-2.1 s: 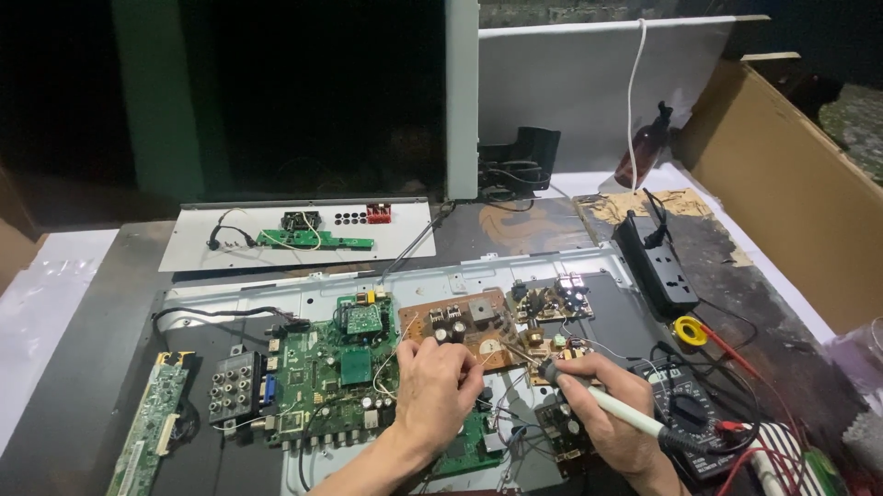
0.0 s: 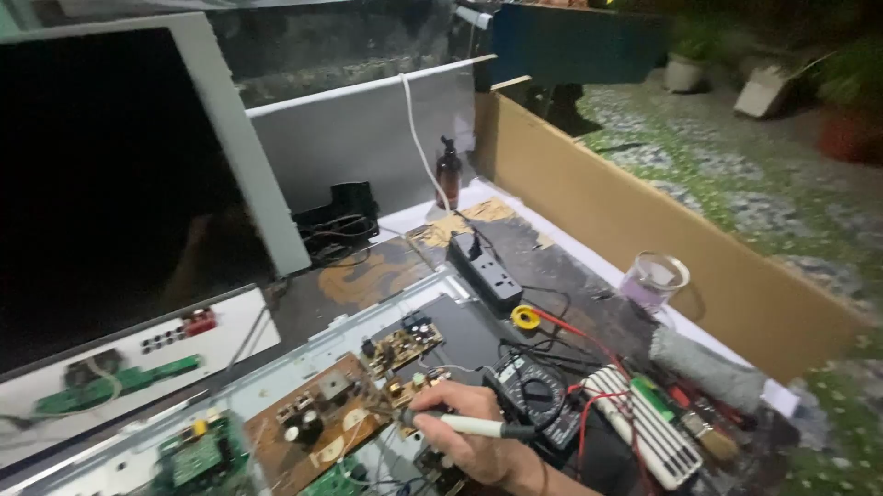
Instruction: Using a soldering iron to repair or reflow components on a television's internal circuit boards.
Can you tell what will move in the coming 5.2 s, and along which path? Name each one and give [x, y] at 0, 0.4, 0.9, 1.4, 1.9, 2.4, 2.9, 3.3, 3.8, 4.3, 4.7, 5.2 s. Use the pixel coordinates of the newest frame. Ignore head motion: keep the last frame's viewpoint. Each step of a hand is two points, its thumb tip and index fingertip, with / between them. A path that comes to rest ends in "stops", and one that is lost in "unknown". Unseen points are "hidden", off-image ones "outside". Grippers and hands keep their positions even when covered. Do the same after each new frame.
left hand: outside [305, 473]/[297, 476] [368, 466]/[352, 445] [350, 467]/[350, 454] stops
right hand: [419, 411]/[414, 410] [426, 414]/[421, 406] [417, 423]/[411, 412] stops

